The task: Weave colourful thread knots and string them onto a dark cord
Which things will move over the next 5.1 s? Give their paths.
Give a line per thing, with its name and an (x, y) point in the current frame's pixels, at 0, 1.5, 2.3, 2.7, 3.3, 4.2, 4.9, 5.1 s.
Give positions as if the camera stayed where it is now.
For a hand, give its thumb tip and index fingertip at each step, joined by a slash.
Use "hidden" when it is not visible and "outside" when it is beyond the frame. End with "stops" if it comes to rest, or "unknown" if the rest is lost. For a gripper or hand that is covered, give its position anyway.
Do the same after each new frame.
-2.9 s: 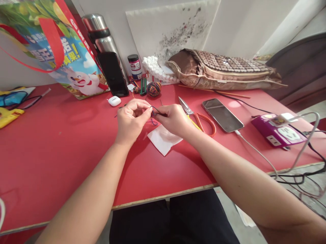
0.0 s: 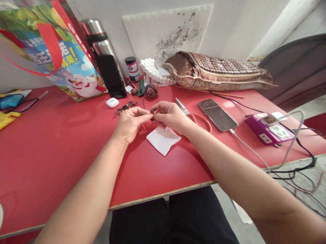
dark cord with colourful thread knots: (152, 117) (154, 115) (151, 115) (151, 117) (151, 117) (156, 115) (161, 109) (161, 112)
left hand: (156, 116)/(148, 114) (156, 116)/(150, 113) (147, 109)/(149, 108) (148, 112)/(148, 113) (148, 113)/(149, 114) (152, 117)/(153, 118) (155, 110)/(151, 119) (161, 111)/(157, 116)
right hand: (153, 117)/(151, 112) (150, 120)/(146, 112) (149, 107)/(153, 114) (151, 113)/(151, 114) (150, 113)/(154, 116) (160, 93)/(165, 102) (160, 90)/(171, 104) (158, 98)/(165, 106)

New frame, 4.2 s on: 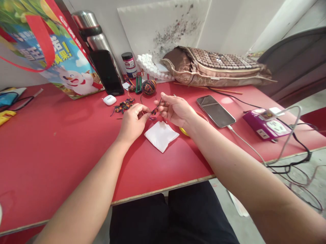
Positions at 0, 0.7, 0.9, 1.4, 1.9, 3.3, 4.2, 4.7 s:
dark cord with colourful thread knots: (154, 112) (158, 106) (158, 108) (152, 109) (153, 111) (150, 116) stops
left hand: (150, 114)/(151, 115) (153, 106)/(148, 116) (158, 108)/(154, 113) (145, 104)/(143, 109) (147, 102)/(143, 107) (157, 113)/(151, 113) (152, 111)/(145, 111) (150, 111)/(146, 110)
right hand: (157, 90)/(162, 99) (157, 87)/(169, 100) (156, 94)/(163, 103) (155, 96)/(164, 103) (153, 100)/(161, 104) (149, 111)/(150, 114) (149, 109)/(152, 111) (152, 114)/(150, 113)

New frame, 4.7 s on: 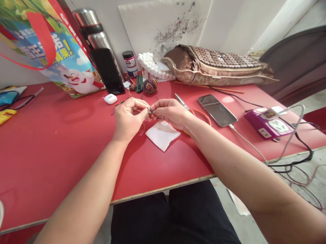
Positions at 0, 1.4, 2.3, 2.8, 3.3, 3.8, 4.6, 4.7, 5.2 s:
dark cord with colourful thread knots: (151, 113) (150, 102) (152, 111) (151, 112) (154, 110) (150, 109) stops
left hand: (151, 109)/(147, 109) (143, 103)/(135, 105) (149, 102)/(140, 105) (148, 106)/(141, 107) (158, 108)/(154, 106) (152, 105)/(148, 104) (151, 108)/(151, 105) (149, 109)/(150, 106) (148, 107)/(150, 106)
right hand: (153, 113)/(151, 111) (163, 98)/(170, 99) (154, 106)/(159, 104) (153, 106)/(160, 105) (156, 99)/(158, 99) (145, 108)/(155, 111) (152, 111)/(153, 102) (154, 110)/(153, 102) (148, 111)/(151, 107)

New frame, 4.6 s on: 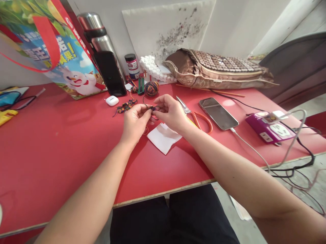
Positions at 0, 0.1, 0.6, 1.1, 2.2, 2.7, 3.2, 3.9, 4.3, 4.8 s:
dark cord with colourful thread knots: (152, 109) (152, 110) (150, 110) (153, 110) (154, 110) (153, 111) (154, 111) (155, 114) (154, 116) (154, 113)
left hand: (153, 110)/(153, 108) (151, 111)/(152, 109) (150, 110)/(152, 109) (153, 110)/(152, 108) (155, 110)/(151, 111) (156, 111)/(151, 114) (155, 113)/(151, 112) (160, 116)/(153, 115) (156, 119)/(153, 117) (155, 111)/(152, 112)
right hand: (154, 113)/(155, 105) (156, 113)/(155, 105) (150, 113)/(153, 110) (156, 108)/(157, 106) (156, 113)/(155, 112) (155, 113)/(155, 113) (154, 110)/(161, 113) (159, 115)/(159, 118) (158, 117)/(159, 120) (155, 107)/(160, 113)

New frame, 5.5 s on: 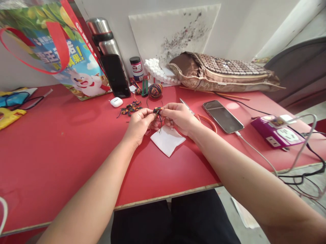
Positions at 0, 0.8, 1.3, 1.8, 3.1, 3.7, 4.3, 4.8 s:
dark cord with colourful thread knots: (157, 112) (154, 111) (156, 117) (158, 117) (157, 114) (154, 112) (153, 114) (151, 113)
left hand: (160, 113)/(157, 116) (158, 113)/(151, 111) (159, 114)/(152, 114) (161, 117)/(156, 111) (159, 113)/(154, 112) (153, 111)/(151, 107) (150, 109)/(155, 109) (149, 107)/(148, 105)
right hand: (157, 113)/(164, 114) (154, 111)/(157, 109) (156, 115)/(159, 113) (158, 115)/(162, 114) (158, 106)/(159, 109) (159, 106)/(158, 109) (153, 118)/(156, 113) (172, 98)/(172, 97)

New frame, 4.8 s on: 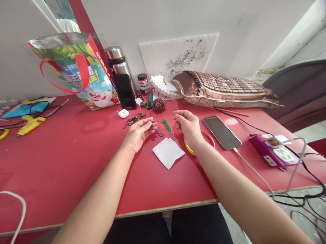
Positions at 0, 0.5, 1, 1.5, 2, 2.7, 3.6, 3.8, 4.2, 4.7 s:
dark cord with colourful thread knots: (155, 127) (153, 127) (151, 127) (150, 125) (155, 129) (156, 129) (158, 130) (160, 129) stops
left hand: (153, 121)/(152, 119) (155, 124)/(156, 125) (151, 120)/(154, 123) (150, 119)/(156, 119) (158, 123)/(160, 124) (161, 131)/(162, 122) (159, 130)/(164, 124) (162, 130)/(165, 128) (167, 132)/(166, 132) (168, 131)/(165, 134)
right hand: (174, 115)/(175, 114) (152, 130)/(150, 129) (155, 124)/(160, 134) (161, 117)/(165, 127) (158, 133)/(158, 116) (162, 129)/(158, 132) (165, 119)/(171, 127) (164, 113)/(171, 124) stops

